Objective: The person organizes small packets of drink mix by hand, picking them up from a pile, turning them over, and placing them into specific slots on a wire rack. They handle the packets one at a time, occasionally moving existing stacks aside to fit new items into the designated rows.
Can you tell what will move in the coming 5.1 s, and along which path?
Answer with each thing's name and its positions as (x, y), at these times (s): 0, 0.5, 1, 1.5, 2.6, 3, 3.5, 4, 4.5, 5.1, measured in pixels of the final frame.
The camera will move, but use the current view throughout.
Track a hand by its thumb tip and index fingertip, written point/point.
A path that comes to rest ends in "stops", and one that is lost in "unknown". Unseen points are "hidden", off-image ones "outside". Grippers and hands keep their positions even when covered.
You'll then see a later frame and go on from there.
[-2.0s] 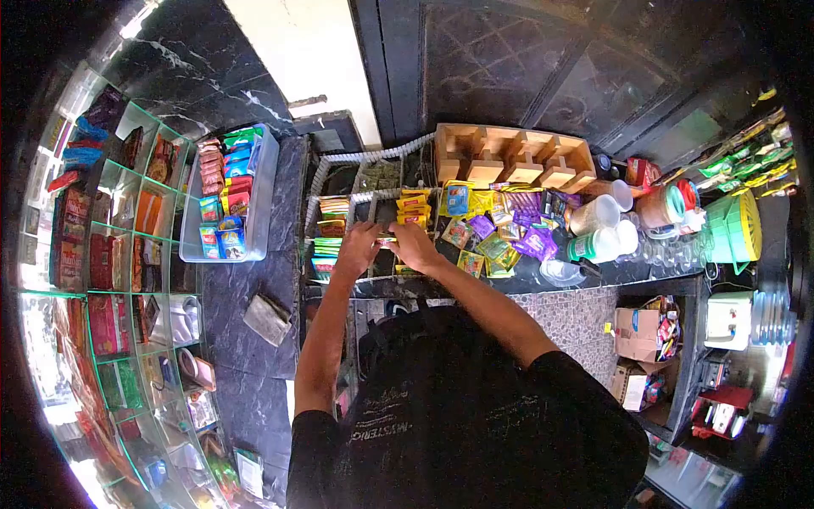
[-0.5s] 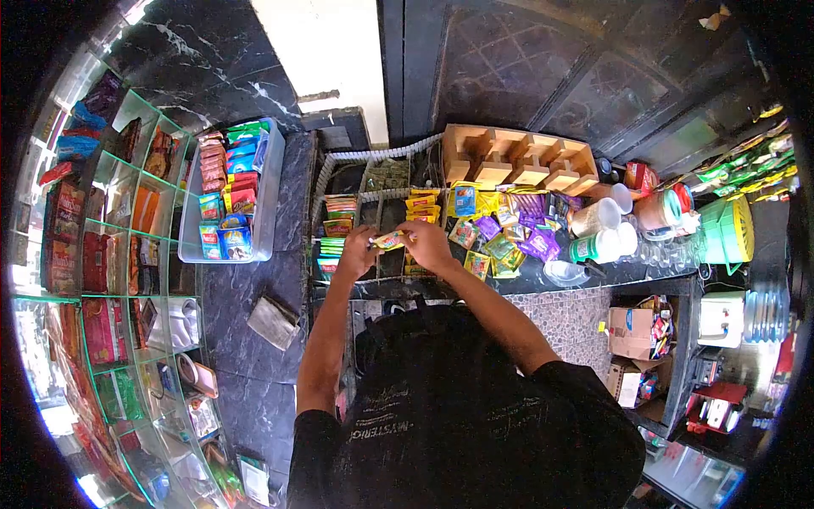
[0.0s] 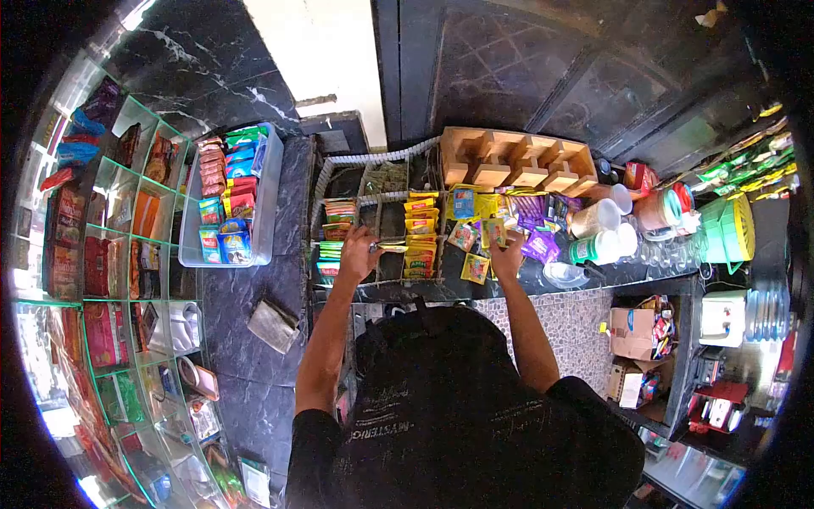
yellow drink mix packet: (495, 232) (456, 230) (387, 248) (380, 247) (375, 246) (377, 248) stops
right hand: (491, 238)/(511, 230) (457, 234)/(466, 228) (398, 257)/(402, 244) (391, 251)/(389, 236) (384, 254)/(384, 242) (386, 254)/(389, 246) (390, 254)/(390, 243) (401, 246)/(401, 238) stops

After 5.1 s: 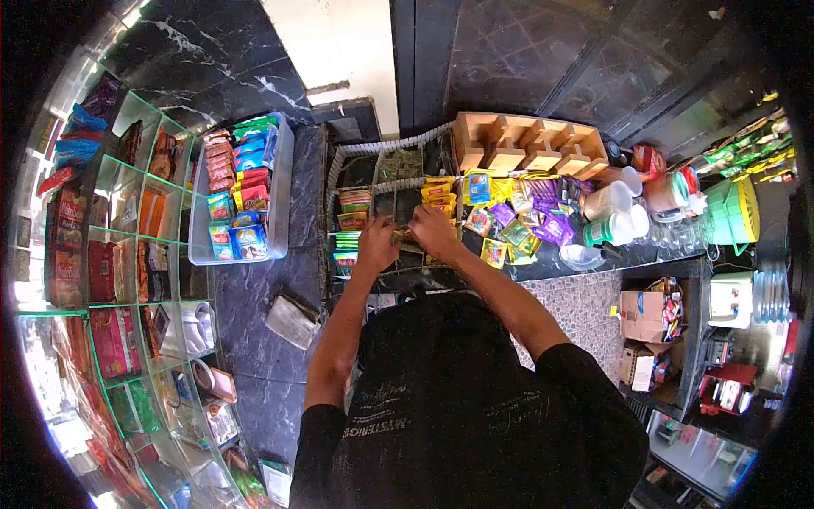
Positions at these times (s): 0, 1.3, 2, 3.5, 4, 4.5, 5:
purple drink mix packet: (501, 214) (501, 214) (501, 214) (505, 212) (508, 210) (510, 212) (518, 209)
left hand: (396, 237)/(394, 225) (400, 255)/(396, 242) (396, 241)/(396, 219) (394, 209)/(386, 203) (444, 227)/(441, 218) (474, 227)/(473, 220) (489, 229)/(487, 221)
right hand: (414, 232)/(415, 225) (415, 233)/(414, 224) (411, 230)/(408, 214) (499, 221)/(503, 206) (482, 233)/(495, 211) (497, 228)/(503, 223) (524, 251)/(536, 229)

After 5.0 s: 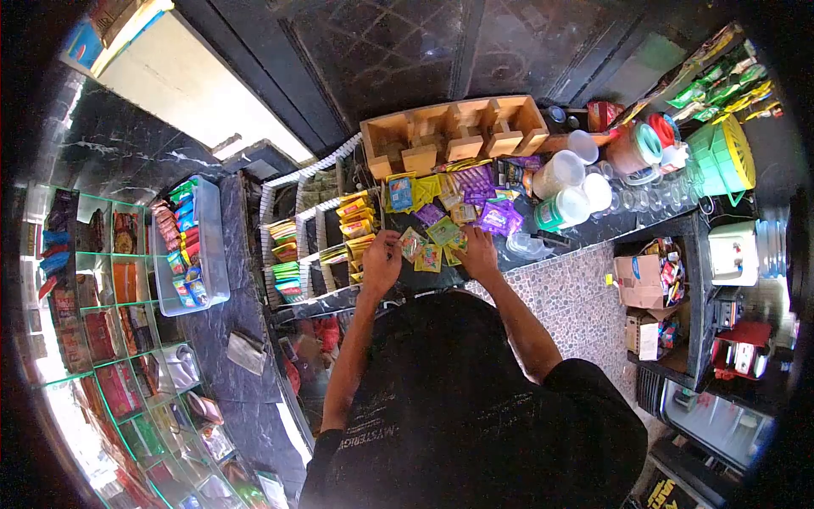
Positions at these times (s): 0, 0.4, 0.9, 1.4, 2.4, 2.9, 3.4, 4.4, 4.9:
yellow drink mix packet: (444, 232) (458, 229) (422, 246) (418, 242) (406, 236) (395, 235) (386, 235) (361, 250) (325, 268)
yellow drink mix packet: (457, 241) (463, 233) (416, 228) (405, 230) (452, 207) (441, 224) (431, 224) (363, 246) (323, 267)
left hand: (399, 242)/(396, 234) (402, 242)/(399, 236) (412, 236)/(416, 229) (406, 235)/(408, 224) (395, 239)/(393, 237) (383, 239)/(381, 227) (370, 237)/(369, 224) (357, 247)/(357, 237) (319, 270)/(313, 263)
right hand: (456, 252)/(466, 227) (463, 230)/(465, 221) (444, 241)/(429, 233) (443, 234)/(461, 203) (451, 205)/(448, 204) (448, 223)/(445, 216) (439, 221)/(442, 208) (364, 248)/(368, 240) (334, 267)/(333, 260)

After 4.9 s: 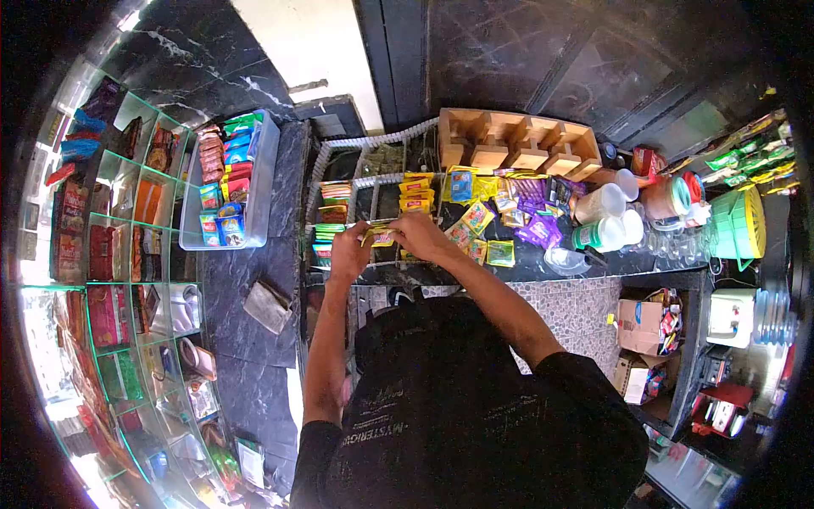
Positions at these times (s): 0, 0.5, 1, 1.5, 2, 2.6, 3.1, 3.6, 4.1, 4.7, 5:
left hand: (376, 236)/(371, 228) (370, 240)/(369, 228) (368, 242)/(368, 234) (373, 240)/(373, 234) (366, 241)/(365, 235) (370, 244)/(365, 232) (368, 250)/(365, 235) (371, 237)/(370, 207) (371, 235)/(373, 221) (376, 238)/(373, 220) (385, 231)/(378, 204)
right hand: (393, 236)/(393, 229) (392, 237)/(391, 231) (390, 242)/(391, 238) (393, 236)/(394, 231) (390, 238)/(391, 235) (384, 239)/(379, 235) (386, 243)/(388, 239) (386, 226)/(383, 208) (390, 231)/(388, 221) (396, 228)/(401, 211) (475, 222)/(486, 203)

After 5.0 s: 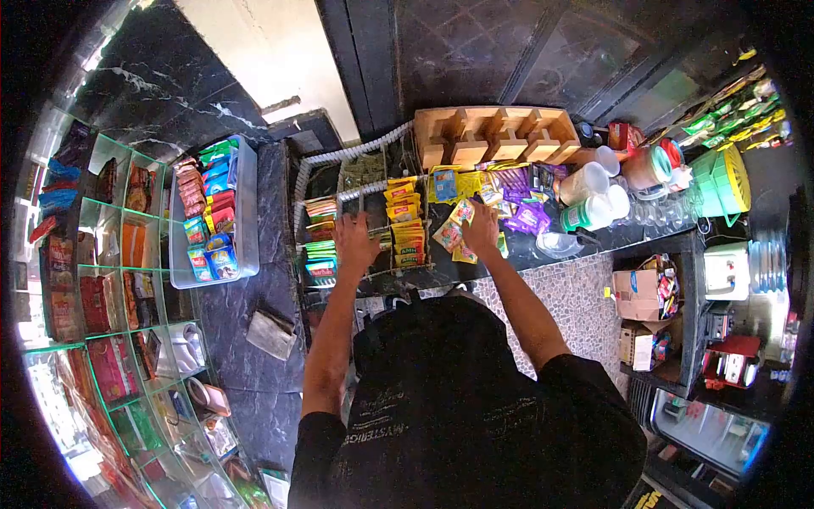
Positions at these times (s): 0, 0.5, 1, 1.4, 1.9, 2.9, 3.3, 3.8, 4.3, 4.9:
yellow drink mix packet: (463, 214) (471, 215) (463, 202) (462, 200) (442, 197) (466, 215) (455, 212) (457, 213) (452, 210) (459, 207)
yellow drink mix packet: (464, 252) (464, 252) (464, 252) (464, 252) (464, 252) (467, 211) (463, 208) (457, 204) (481, 183) (455, 205)
left hand: (377, 241)/(366, 215) (437, 215)/(428, 201) (460, 201)/(465, 195) (448, 199)/(458, 195) (427, 198)/(433, 198) (451, 203)/(453, 208) (450, 197)/(459, 205) (448, 203)/(445, 210) (447, 201)/(448, 202) (445, 198)/(449, 196)
right hand: (463, 219)/(472, 199) (470, 216)/(484, 209) (493, 194)/(504, 177) (487, 194)/(498, 174) (476, 219)/(477, 205) (477, 204)/(477, 195) (477, 208)/(472, 180) (479, 200)/(474, 190) (488, 187)/(489, 183) (464, 200)/(466, 186)

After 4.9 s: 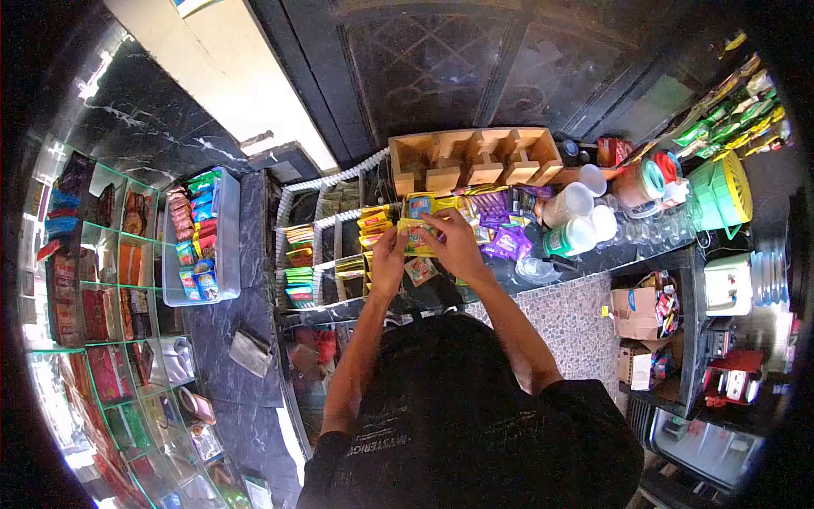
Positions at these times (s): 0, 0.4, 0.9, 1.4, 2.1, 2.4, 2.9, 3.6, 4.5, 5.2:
yellow drink mix packet: (417, 239) (399, 244) (364, 259) (341, 276) (344, 275) (344, 274) (346, 273) (346, 279) (352, 278) hidden
yellow drink mix packet: (418, 235) (399, 241) (361, 258) (338, 276) (339, 269) (338, 267) (339, 265) (341, 269) (356, 259) (348, 265)
left hand: (405, 230)/(411, 228) (383, 234)/(392, 232) (361, 259)/(358, 251) (339, 282)/(332, 272) (342, 290)/(342, 274) (339, 283)/(341, 271) (339, 285)/(344, 268) (343, 283)/(340, 267) (339, 281)/(340, 258) (338, 274)/(339, 262)
right hand: (420, 233)/(425, 218) (404, 236)/(408, 221) (371, 250)/(377, 242) (347, 281)/(351, 270) (357, 281)/(358, 276) (356, 280)/(361, 276) (353, 278)/(357, 271) (361, 259)/(364, 254) (379, 254)/(381, 247) (364, 267)/(372, 257)

